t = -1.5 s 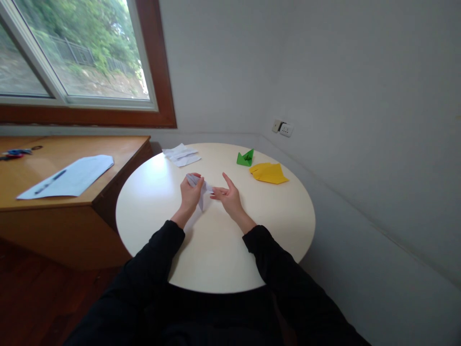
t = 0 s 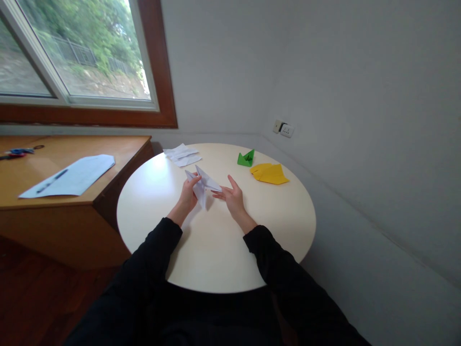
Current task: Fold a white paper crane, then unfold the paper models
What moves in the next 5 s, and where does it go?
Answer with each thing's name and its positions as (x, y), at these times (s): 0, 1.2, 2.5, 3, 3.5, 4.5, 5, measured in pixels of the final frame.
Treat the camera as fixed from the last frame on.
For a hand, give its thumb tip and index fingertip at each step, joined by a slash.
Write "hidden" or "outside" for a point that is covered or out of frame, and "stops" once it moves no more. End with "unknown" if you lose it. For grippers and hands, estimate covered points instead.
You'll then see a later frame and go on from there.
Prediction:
white folded paper crane: (203, 185) (203, 182) (227, 175) (219, 183) stops
left hand: (202, 177)/(202, 176) (205, 182)/(202, 179) (208, 181)/(204, 174) (209, 184)/(213, 179) (209, 186)/(213, 183) (214, 188)/(216, 189) (205, 180)/(205, 182)
right hand: (220, 187)/(229, 175) (221, 185)/(220, 186) (238, 179)/(235, 174) (225, 188)/(217, 183) (221, 190)/(216, 190) (219, 188)/(215, 189) (222, 189)/(221, 181)

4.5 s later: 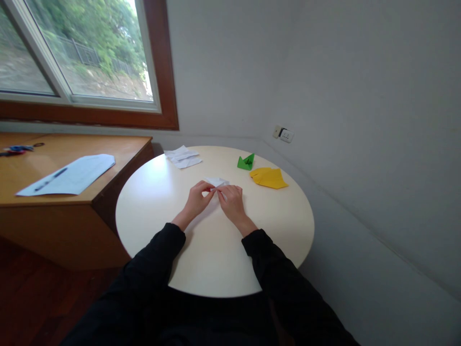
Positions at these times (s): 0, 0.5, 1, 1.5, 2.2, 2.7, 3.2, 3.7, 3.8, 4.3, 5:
left hand: (214, 190)/(216, 191) (205, 182)/(205, 185) (199, 179)/(199, 182) (199, 178)/(199, 182) (207, 183)/(204, 179) (205, 182)/(204, 184) (208, 183)/(206, 188) (210, 184)/(208, 189) (210, 184)/(209, 189) (216, 190)/(212, 182) (212, 191)/(208, 178)
right hand: (219, 191)/(215, 191) (222, 192)/(220, 184) (222, 191)/(220, 178) (223, 190)/(218, 185) (227, 186)/(225, 188) (228, 187)/(225, 186) (228, 187)/(225, 186) (222, 188)/(226, 181) (222, 188)/(225, 184) (225, 187)/(225, 186) (225, 190)/(222, 190)

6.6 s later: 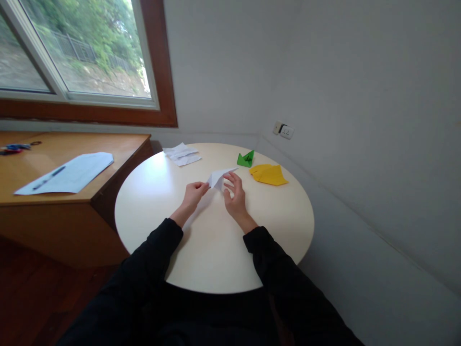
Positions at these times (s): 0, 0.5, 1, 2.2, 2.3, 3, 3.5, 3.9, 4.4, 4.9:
white folded paper crane: (218, 177) (224, 183) (225, 189) (219, 185) stops
left hand: (210, 183)/(208, 190) (215, 187)/(212, 192) (215, 187)/(212, 190) (215, 186)/(211, 185) (215, 185)/(211, 185) (216, 187)/(216, 185) (218, 190)/(217, 184) (218, 192)/(217, 184) (216, 189)/(218, 187) (216, 189)/(217, 191)
right hand: (226, 189)/(229, 173) (228, 184)/(227, 173) (229, 181)/(236, 178) (226, 183)/(228, 189) (226, 182)/(227, 190) (222, 188)/(218, 187) stops

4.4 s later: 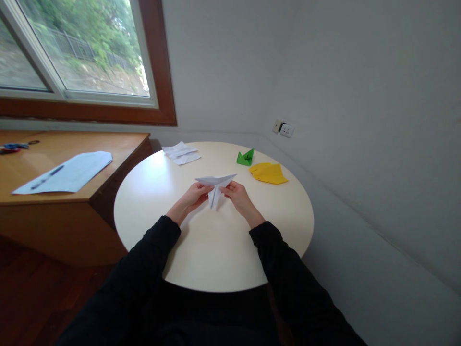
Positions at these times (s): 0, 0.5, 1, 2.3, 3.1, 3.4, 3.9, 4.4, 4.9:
left hand: (216, 187)/(218, 186) (215, 188)/(217, 189) (214, 187)/(217, 187) (217, 190)/(218, 190) (214, 186)/(205, 171) (212, 182)/(208, 179) (210, 181)/(205, 181) (210, 184)/(209, 182) (213, 190)/(218, 184)

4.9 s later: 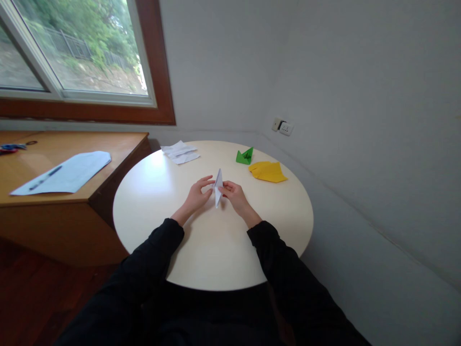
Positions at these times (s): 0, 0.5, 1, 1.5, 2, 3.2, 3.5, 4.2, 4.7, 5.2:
left hand: (212, 189)/(217, 183) (217, 187)/(220, 182) (216, 184)/(220, 184) (216, 188)/(217, 185) (217, 189)/(217, 186) (218, 189)/(218, 188) (218, 188)/(218, 187) (212, 184)/(213, 180) (217, 185)/(221, 189) (210, 177)/(218, 183)
right hand: (218, 188)/(218, 186) (225, 180)/(218, 181) (226, 184)/(219, 180) (223, 186)/(218, 181) stops

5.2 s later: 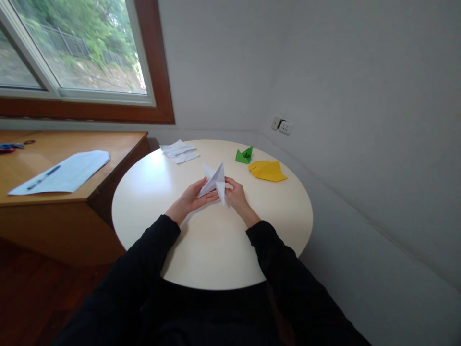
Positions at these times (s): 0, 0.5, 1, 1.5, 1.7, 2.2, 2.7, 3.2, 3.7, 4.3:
left hand: (209, 176)/(218, 182) (206, 176)/(211, 176) (210, 184)/(210, 179) (211, 191)/(212, 183) (210, 191)/(211, 183) (211, 188)/(211, 183) (210, 185)/(209, 181) (212, 184)/(212, 178) (210, 182)/(206, 176) (208, 181)/(206, 177)
right hand: (221, 187)/(218, 181) (224, 186)/(221, 180) (222, 185)/(217, 180) (217, 188)/(224, 170) (220, 186)/(228, 167) (226, 183)/(237, 167) (226, 181)/(239, 169) (229, 175)/(221, 176) (229, 177)/(225, 175) (225, 184)/(236, 176)

